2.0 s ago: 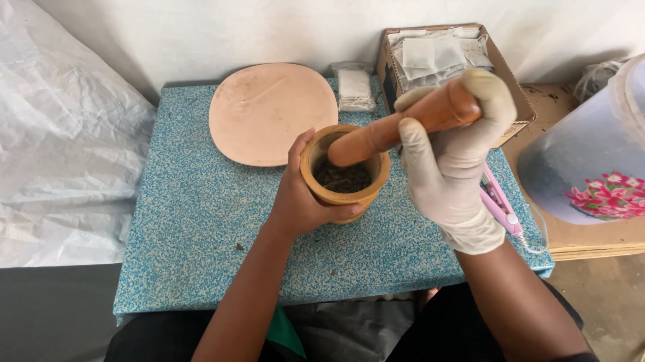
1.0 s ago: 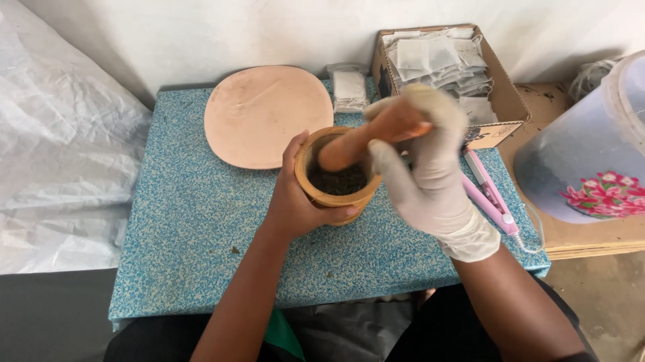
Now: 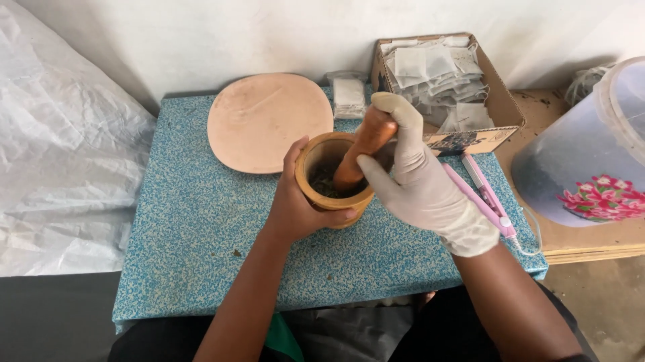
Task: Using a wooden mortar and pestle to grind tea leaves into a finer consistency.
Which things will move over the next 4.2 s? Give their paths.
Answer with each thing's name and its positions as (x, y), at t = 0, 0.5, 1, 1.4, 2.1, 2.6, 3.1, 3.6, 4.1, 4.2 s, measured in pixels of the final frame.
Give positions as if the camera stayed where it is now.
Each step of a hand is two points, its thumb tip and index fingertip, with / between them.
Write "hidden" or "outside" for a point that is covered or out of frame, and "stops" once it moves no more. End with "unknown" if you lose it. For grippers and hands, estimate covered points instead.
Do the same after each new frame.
wooden pestle: (363, 150) (397, 134) (395, 121) (360, 152) (361, 146) (355, 147) (358, 146) (364, 147) (380, 132) (368, 139)
right hand: (368, 158)/(380, 98) (413, 140)/(466, 84) (401, 127)/(457, 76) (369, 160)/(376, 105) (369, 154)/(374, 99) (360, 152)/(370, 99) (366, 154)/(377, 98) (370, 153)/(381, 95) (386, 142)/(432, 82) (377, 147)/(400, 88)

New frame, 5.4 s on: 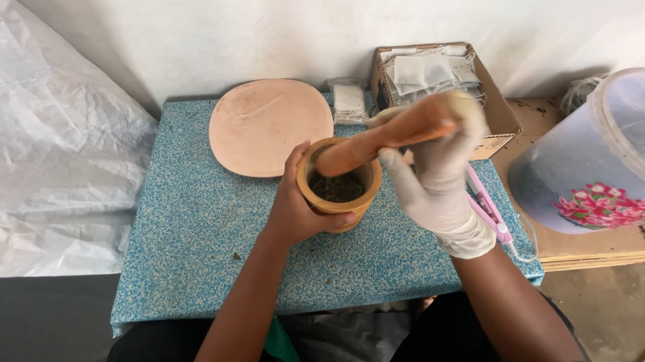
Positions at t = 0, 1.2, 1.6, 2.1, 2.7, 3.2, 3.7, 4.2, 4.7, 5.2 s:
wooden pestle: (384, 137) (393, 139) (364, 156) (352, 165) (358, 155) (367, 150) (396, 140) (367, 150) (359, 150) (346, 164)
right hand: (391, 146)/(454, 95) (380, 143)/(385, 120) (350, 165)/(356, 140) (333, 175)/(335, 167) (337, 163)/(337, 152) (342, 158)/(341, 146) (364, 148)/(361, 133) (351, 158)/(359, 141) (345, 165)/(348, 148) (333, 182)/(334, 169)

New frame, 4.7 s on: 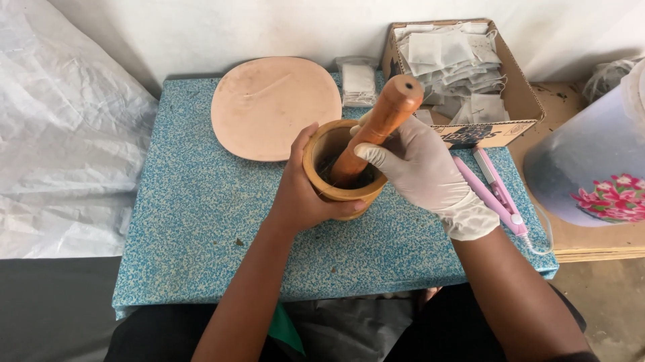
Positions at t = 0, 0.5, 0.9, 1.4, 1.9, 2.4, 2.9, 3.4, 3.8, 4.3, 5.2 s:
wooden pestle: (372, 134) (358, 148) (394, 126) (394, 126) (396, 123) (385, 130) (374, 139) (386, 132) (368, 140) (418, 122) (375, 137)
right hand: (356, 151)/(360, 131) (343, 169)/(345, 154) (371, 143)/(374, 114) (370, 134)/(364, 124) (376, 134)/(377, 117) (367, 144)/(364, 126) (363, 155)/(356, 129) (372, 150)/(370, 122) (356, 167)/(356, 131) (394, 141)/(396, 116) (362, 151)/(370, 117)

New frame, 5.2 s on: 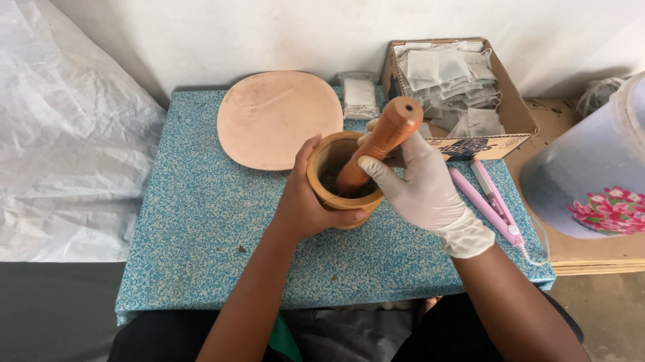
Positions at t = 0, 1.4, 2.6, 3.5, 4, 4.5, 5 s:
wooden pestle: (375, 148) (393, 143) (393, 131) (390, 137) (369, 146) stops
right hand: (363, 161)/(371, 129) (378, 157)/(374, 129) (375, 138)/(374, 122) (374, 154)/(376, 130) (358, 167)/(360, 146) (362, 160)/(367, 135) (362, 167)/(360, 145)

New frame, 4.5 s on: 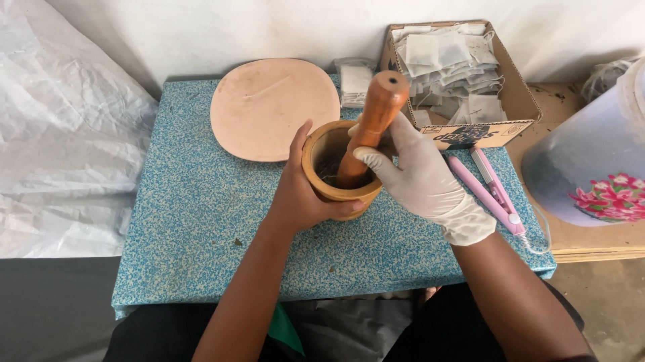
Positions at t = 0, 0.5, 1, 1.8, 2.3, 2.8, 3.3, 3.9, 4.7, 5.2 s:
wooden pestle: (369, 133) (369, 135) (386, 125) (368, 139) (390, 127) (398, 129) (385, 131) (409, 117) (385, 135) (379, 136)
right hand: (358, 151)/(364, 124) (358, 157)/(357, 135) (370, 136)/(376, 106) (352, 152)/(355, 129) (372, 137)/(377, 113) (371, 138)/(368, 118) (364, 146)/(358, 133) (391, 129)/(384, 107) (364, 154)/(356, 125) (371, 153)/(356, 139)

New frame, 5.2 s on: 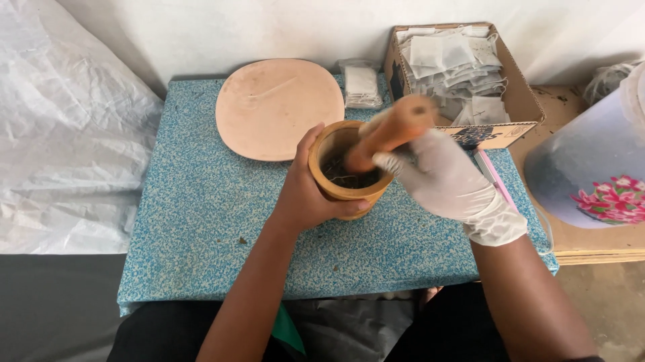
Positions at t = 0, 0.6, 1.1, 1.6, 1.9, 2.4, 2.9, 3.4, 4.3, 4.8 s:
wooden pestle: (385, 137) (378, 130) (391, 122) (379, 135) (371, 133) (396, 124) (390, 128) (377, 139) (400, 124) (402, 127)
right hand: (376, 153)/(362, 139) (370, 147)/(374, 112) (376, 135)/(378, 120) (369, 149)/(378, 122) (362, 145)/(371, 132) (373, 134)/(378, 115) (380, 139)/(385, 120) (367, 159)/(368, 140) (376, 136)/(373, 120) (379, 140)/(372, 119)

